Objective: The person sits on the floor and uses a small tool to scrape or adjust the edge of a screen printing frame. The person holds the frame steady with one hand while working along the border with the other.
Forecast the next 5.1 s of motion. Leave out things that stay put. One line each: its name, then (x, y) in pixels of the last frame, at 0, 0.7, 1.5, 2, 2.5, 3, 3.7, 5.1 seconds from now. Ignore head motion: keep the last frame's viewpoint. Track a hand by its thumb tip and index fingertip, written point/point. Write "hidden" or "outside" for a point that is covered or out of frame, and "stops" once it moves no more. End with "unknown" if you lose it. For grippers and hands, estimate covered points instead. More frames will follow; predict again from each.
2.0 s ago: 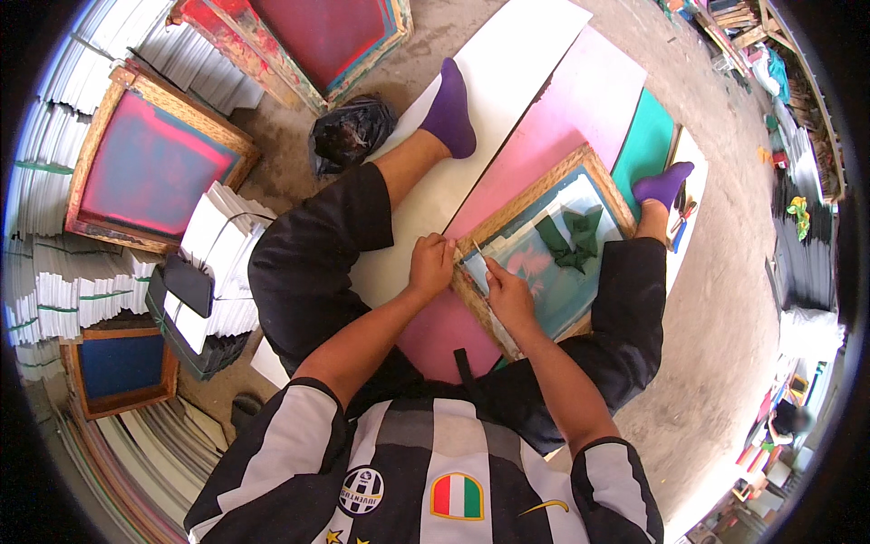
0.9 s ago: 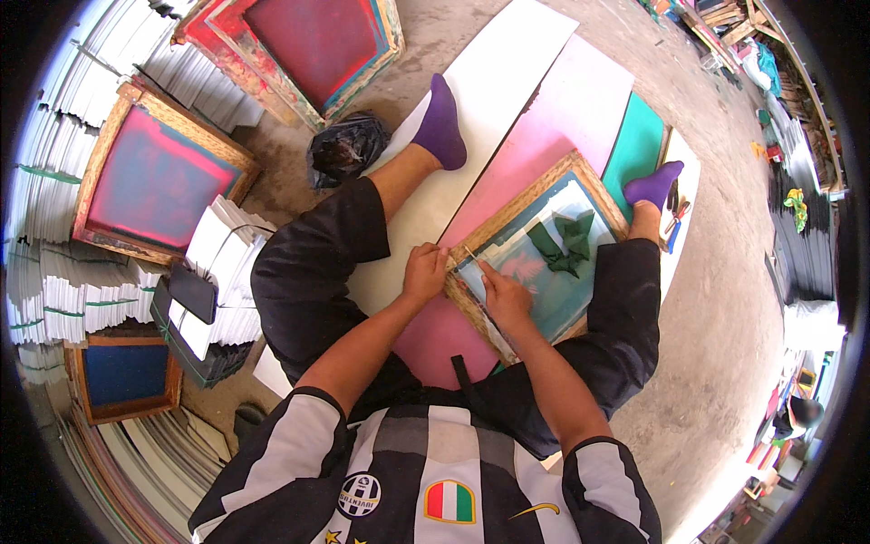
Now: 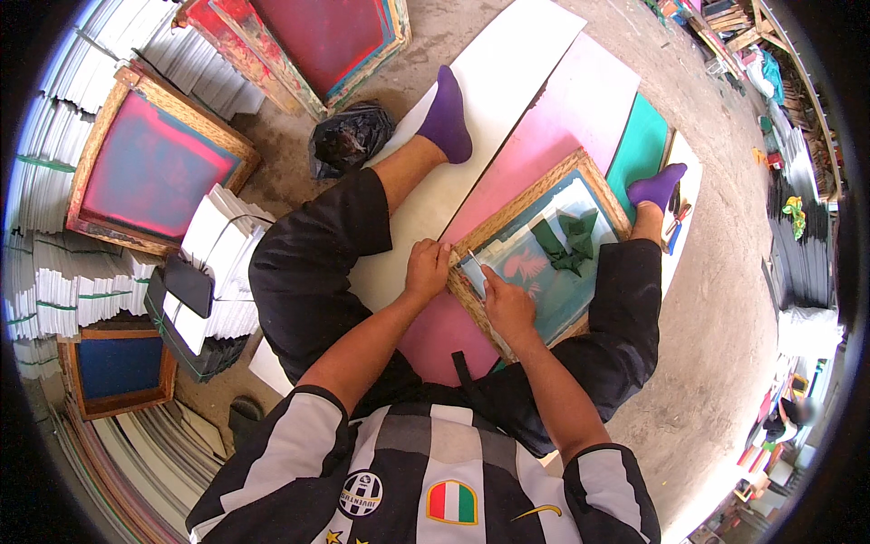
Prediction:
small screwdriver: (477, 261) (475, 262) (481, 265) (484, 257) stops
right hand: (487, 286)/(485, 269) (480, 283)/(478, 268) (490, 281)/(487, 266) (492, 277)/(490, 261) (493, 266)/(492, 250) (491, 265)/(491, 244) (492, 265)/(489, 249) (494, 271)/(492, 256)

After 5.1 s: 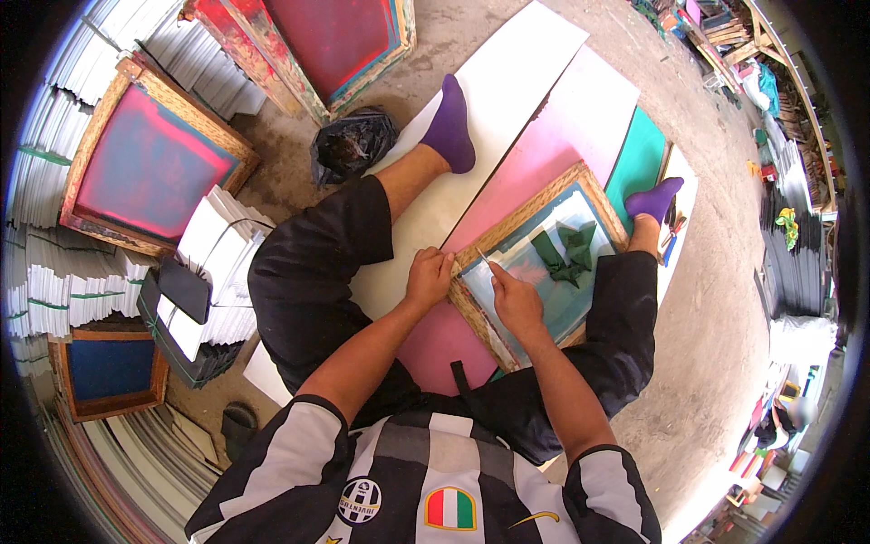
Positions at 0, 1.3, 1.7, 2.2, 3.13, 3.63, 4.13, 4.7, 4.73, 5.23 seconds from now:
left hand: (452, 255)/(447, 265) (446, 253)/(446, 255) (449, 255)/(450, 253) (451, 256)/(453, 254) (448, 254)/(451, 253) (448, 255)/(450, 251) (465, 273)/(457, 248) stops

